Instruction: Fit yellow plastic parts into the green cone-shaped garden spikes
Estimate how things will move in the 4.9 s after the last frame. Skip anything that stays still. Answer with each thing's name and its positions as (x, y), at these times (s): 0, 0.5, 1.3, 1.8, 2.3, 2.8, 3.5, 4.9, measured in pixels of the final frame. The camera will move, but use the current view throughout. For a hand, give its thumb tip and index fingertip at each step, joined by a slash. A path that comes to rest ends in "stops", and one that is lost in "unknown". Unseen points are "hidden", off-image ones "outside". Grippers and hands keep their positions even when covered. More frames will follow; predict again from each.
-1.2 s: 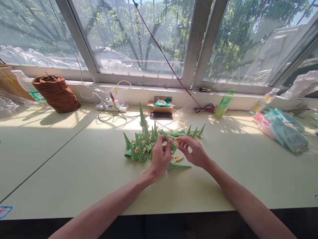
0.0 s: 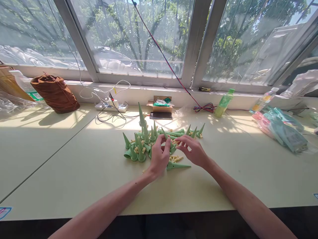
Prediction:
green cone-shaped garden spike: (169, 142) (170, 142) (171, 142) (172, 142) (172, 142) (173, 142) (175, 144) (178, 141)
small yellow plastic valve: (175, 142) (175, 143) (176, 144) (176, 144) (177, 144) (177, 144) (179, 144) (183, 143)
left hand: (171, 139)/(172, 139) (173, 140)/(172, 141) (175, 142)/(174, 145) (175, 142)/(175, 145) (175, 143)/(175, 145) (176, 145)/(175, 146) (178, 148)/(176, 147) (177, 148)/(177, 142)
right hand: (178, 146)/(175, 142) (177, 147)/(175, 144) (178, 146)/(177, 146) (178, 145)/(178, 148) (178, 145)/(178, 148) (179, 145)/(180, 149) (180, 144)/(183, 151) (185, 138)/(187, 147)

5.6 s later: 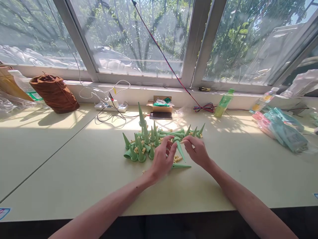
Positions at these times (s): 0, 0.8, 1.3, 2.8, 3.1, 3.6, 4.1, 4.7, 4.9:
green cone-shaped garden spike: (179, 147) (181, 149) (183, 140) (181, 145) (183, 147) (180, 146) (183, 140) (180, 144) (180, 142)
left hand: (177, 145)/(176, 139) (179, 148)/(178, 140) (176, 145)/(176, 148) (178, 147)/(179, 141) (178, 146)/(175, 155) (181, 150)/(177, 151) (174, 144)/(176, 148) (181, 148)/(179, 150) (183, 152)/(181, 146)
right hand: (184, 140)/(184, 146) (186, 139)/(189, 150) (190, 137)/(190, 146) (186, 138)/(189, 148) (188, 139)/(188, 147) (186, 140)/(190, 150) stops

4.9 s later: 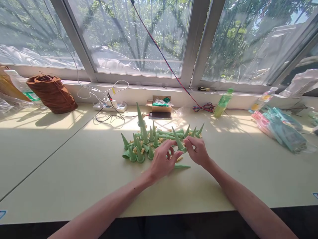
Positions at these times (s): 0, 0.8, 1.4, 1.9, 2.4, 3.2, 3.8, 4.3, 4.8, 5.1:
green cone-shaped garden spike: (179, 142) (182, 144) (182, 149) (178, 142) (179, 146) (178, 142) (179, 143) stops
left hand: (182, 152)/(180, 146) (176, 147)/(173, 156) (181, 150)/(176, 152) (177, 148)/(178, 143) (173, 141)/(179, 157) (180, 148)/(181, 147) (178, 149)/(183, 142) (178, 149)/(181, 151) (181, 147)/(175, 156) (181, 148)/(175, 156)

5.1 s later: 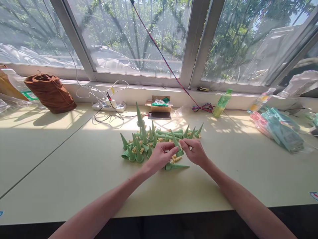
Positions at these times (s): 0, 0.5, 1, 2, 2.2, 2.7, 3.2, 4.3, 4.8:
green cone-shaped garden spike: (177, 145) (179, 147) (177, 145) (177, 144) (177, 142) (178, 140) (179, 142) (176, 140) (170, 141)
small yellow plastic valve: (180, 145) (180, 145) (180, 145) (180, 145) (180, 144) (180, 148) (180, 150) (179, 146) (173, 145)
left hand: (181, 147)/(174, 156) (177, 151)/(182, 148) (181, 147)/(172, 156) (181, 147)/(175, 155) (182, 146)/(179, 151) (179, 144)/(183, 145) (180, 146)/(182, 153) (180, 144)/(180, 147) (173, 142)/(171, 141)
right hand: (180, 142)/(190, 150) (179, 140)/(188, 150) (181, 141)/(190, 151) (182, 141)/(191, 152) (182, 142)/(189, 152) (177, 147)/(185, 152) (177, 149)/(185, 154) (176, 149)/(181, 150) (174, 152)/(176, 153)

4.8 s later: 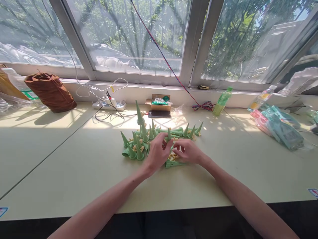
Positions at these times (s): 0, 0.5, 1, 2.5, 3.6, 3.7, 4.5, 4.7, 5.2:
green cone-shaped garden spike: (169, 139) (169, 140) (169, 141) (171, 147) (169, 160) stops
small yellow plastic valve: hidden (174, 156) (175, 151) (177, 142) (175, 138) (175, 139) (175, 143) (176, 144) (180, 138)
left hand: (173, 140)/(171, 140) (172, 141)/(170, 145) (172, 142)/(173, 142) (174, 144)/(171, 145) (160, 151)/(163, 149) (169, 144)/(173, 141) (175, 146)/(178, 141) (175, 148)/(179, 143) (171, 142)/(170, 138)
right hand: (174, 150)/(176, 152) (178, 155)/(179, 158) (180, 151)/(180, 152) (179, 142)/(178, 144) (177, 138)/(175, 141) (177, 140)/(174, 141) (177, 145)/(174, 148) (177, 144)/(176, 148) (182, 138)/(181, 142)

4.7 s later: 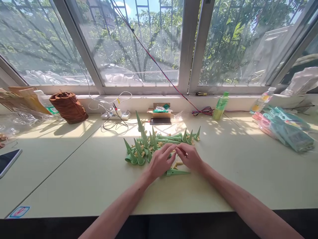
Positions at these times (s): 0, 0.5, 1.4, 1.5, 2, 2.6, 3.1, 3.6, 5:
green cone-shaped garden spike: (168, 165) (168, 165) (167, 149) stops
small yellow plastic valve: (175, 149) (179, 143) (177, 147) (177, 148) (175, 148) stops
left hand: (174, 153)/(178, 148) (171, 148)/(170, 143) (169, 145)/(169, 147) (170, 146)/(170, 147) (172, 147)/(172, 148) (173, 148)/(172, 150) stops
right hand: (176, 149)/(176, 153) (181, 143)/(182, 147) (180, 146)/(181, 151) (180, 147)/(181, 152) (177, 150)/(176, 148) (176, 150)/(176, 151) (176, 150)/(176, 151) (177, 149)/(182, 156) (176, 150)/(177, 153)

